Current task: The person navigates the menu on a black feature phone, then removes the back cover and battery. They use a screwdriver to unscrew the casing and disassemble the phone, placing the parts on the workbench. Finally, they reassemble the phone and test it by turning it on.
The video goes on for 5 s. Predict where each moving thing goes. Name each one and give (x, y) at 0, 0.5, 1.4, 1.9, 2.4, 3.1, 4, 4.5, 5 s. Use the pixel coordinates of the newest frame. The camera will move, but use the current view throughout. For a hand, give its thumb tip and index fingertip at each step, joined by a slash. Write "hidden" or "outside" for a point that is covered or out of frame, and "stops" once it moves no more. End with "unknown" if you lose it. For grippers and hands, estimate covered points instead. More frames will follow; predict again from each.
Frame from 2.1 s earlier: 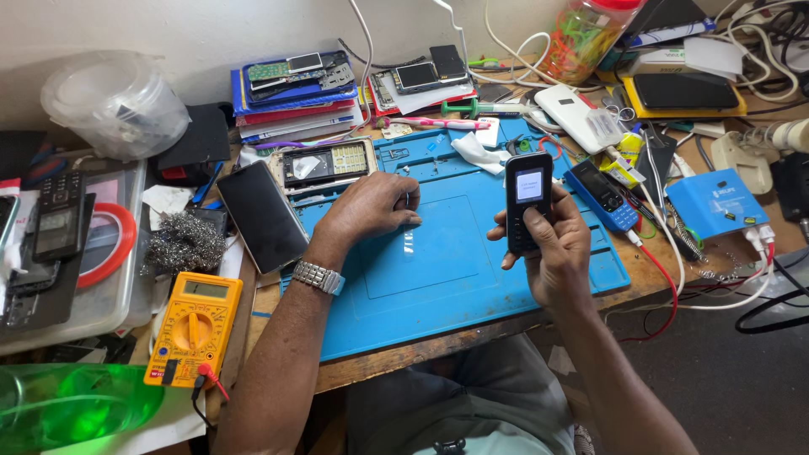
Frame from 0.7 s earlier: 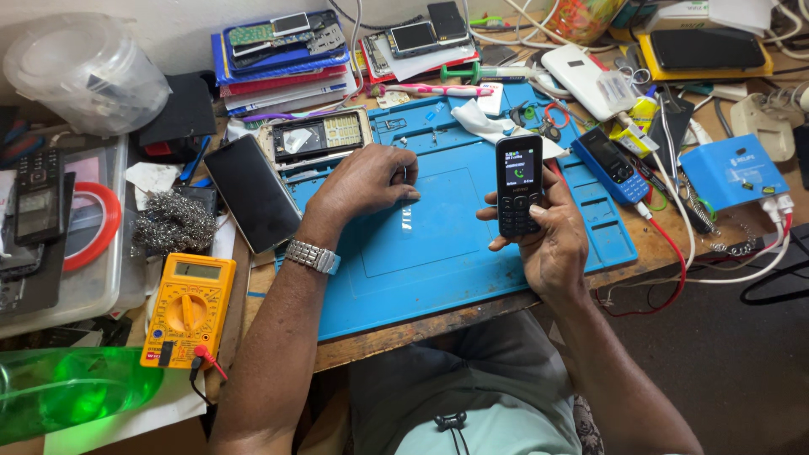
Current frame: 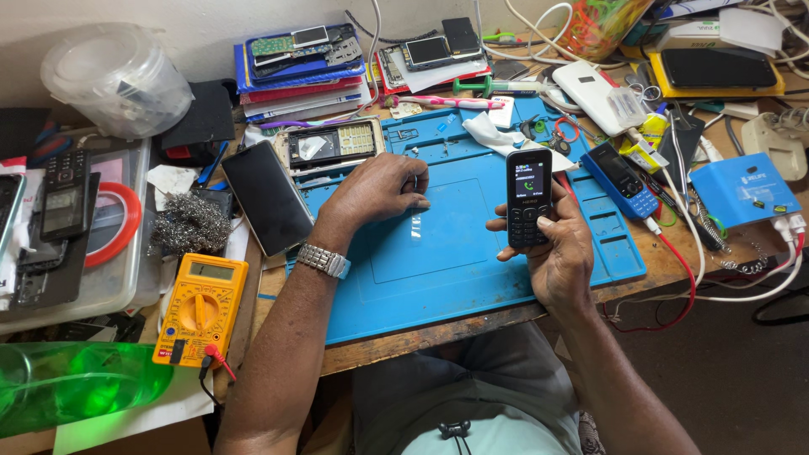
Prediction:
right hand: (546, 219)/(532, 178) (529, 214)/(533, 181) (549, 221)/(536, 179) stops

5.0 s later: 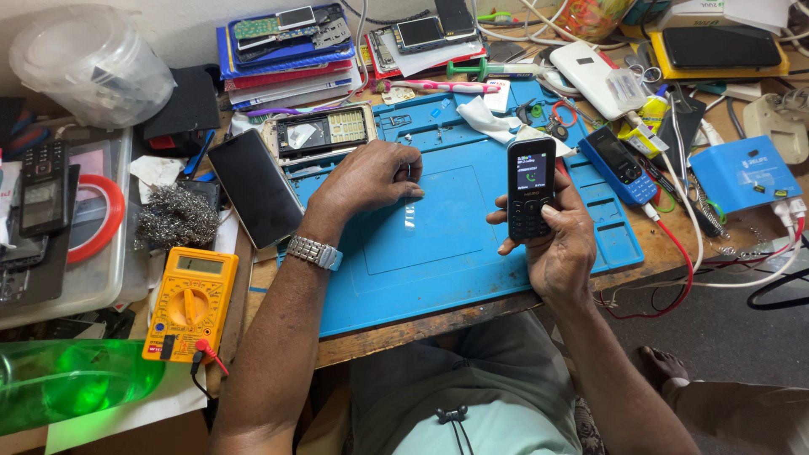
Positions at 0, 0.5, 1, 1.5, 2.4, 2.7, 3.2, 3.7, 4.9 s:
black feature phone: (531, 188) (479, 130) (438, 112) stops
left hand: (419, 198)/(410, 186) (478, 218)/(437, 70) (454, 173)/(405, 59) stops
right hand: (551, 208)/(535, 165) (502, 128)/(480, 106) (455, 120)/(437, 83) (458, 126)/(437, 91) (458, 135)/(438, 86) stops

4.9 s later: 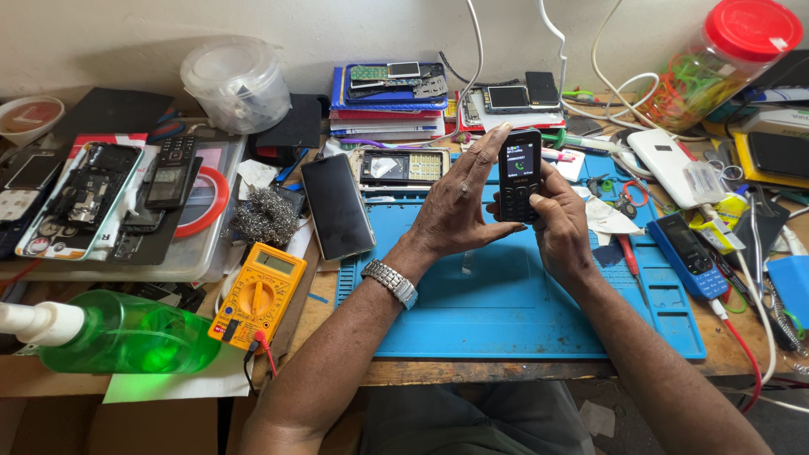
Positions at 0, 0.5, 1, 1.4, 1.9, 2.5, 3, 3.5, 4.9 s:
black feature phone: (520, 176) (508, 168) (490, 172) (495, 174) stops
left hand: (525, 234)/(506, 129) (511, 188)/(517, 157) (504, 192)/(501, 164) (507, 191)/(505, 163) (509, 192)/(505, 162) (508, 188)/(504, 164) (506, 192)/(504, 162) stops
right hand: (535, 198)/(521, 156) (517, 194)/(524, 153) (551, 173)/(553, 151) stops

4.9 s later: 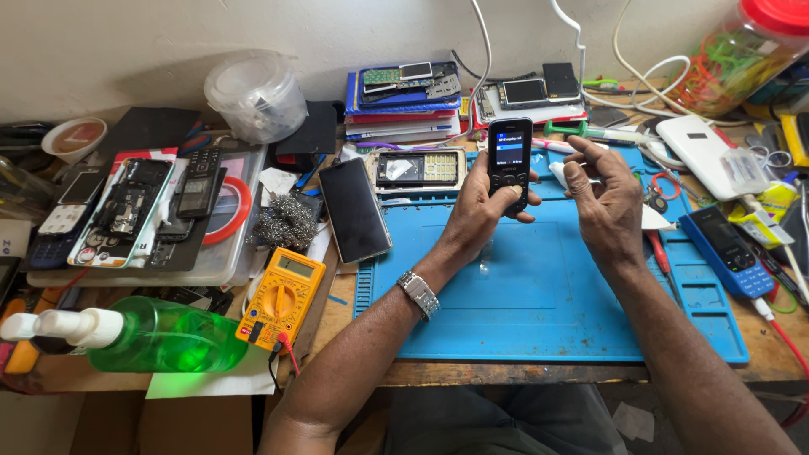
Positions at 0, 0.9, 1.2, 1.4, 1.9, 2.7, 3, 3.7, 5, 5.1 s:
right hand: (563, 166)/(570, 140) (534, 194)/(528, 194) (533, 195)/(526, 194) (533, 197)/(526, 198) (533, 198)/(526, 199) (532, 197)/(525, 198) (533, 195)/(526, 196) (541, 191)/(528, 186) stops

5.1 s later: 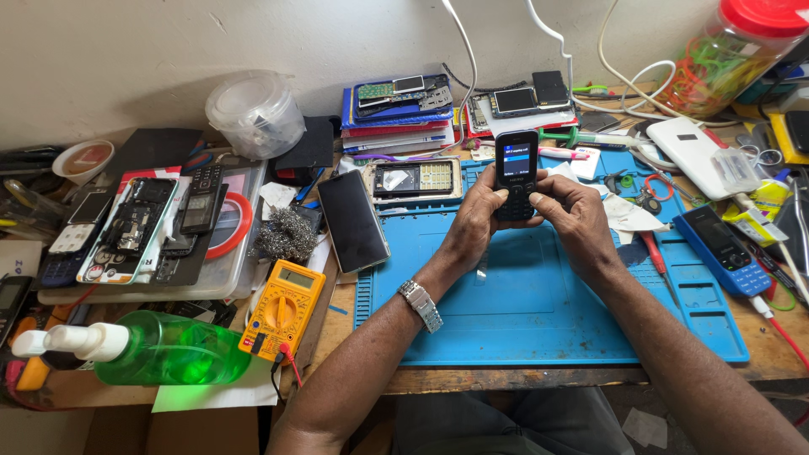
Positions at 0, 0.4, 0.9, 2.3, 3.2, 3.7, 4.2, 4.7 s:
black feature phone: (516, 174) (515, 175) (514, 177) (513, 178) (500, 175) stops
left hand: (502, 191)/(525, 162) (510, 196)/(524, 164) (512, 197)/(523, 163) (513, 201)/(521, 165) (512, 192)/(510, 167) stops

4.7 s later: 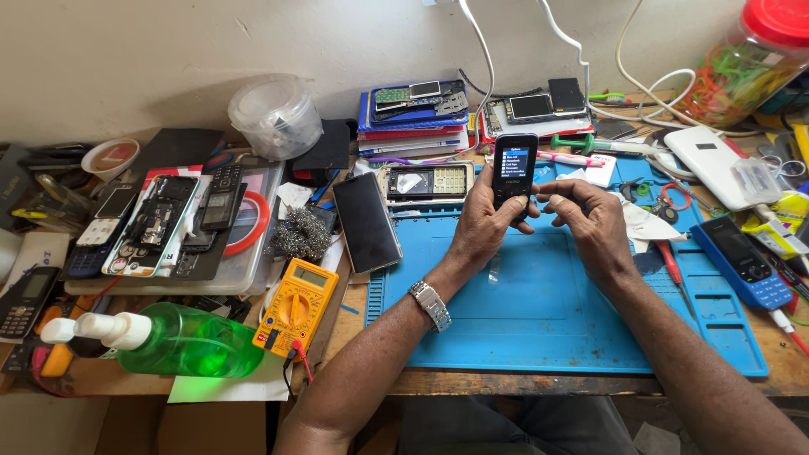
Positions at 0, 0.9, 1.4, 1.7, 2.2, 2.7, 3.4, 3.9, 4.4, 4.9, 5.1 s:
black feature phone: (513, 178) (513, 178) (515, 176) (516, 176) (508, 175) (512, 177) (516, 178) (530, 188) stops
left hand: (525, 195)/(522, 170) (524, 197)/(521, 166) (504, 194)/(521, 162) (504, 192)/(521, 162) (518, 185)/(516, 165) (521, 195)/(517, 162) (526, 199)/(520, 166) (543, 220)/(530, 180) (543, 219)/(530, 181) (539, 206)/(533, 177) (537, 207)/(533, 180)

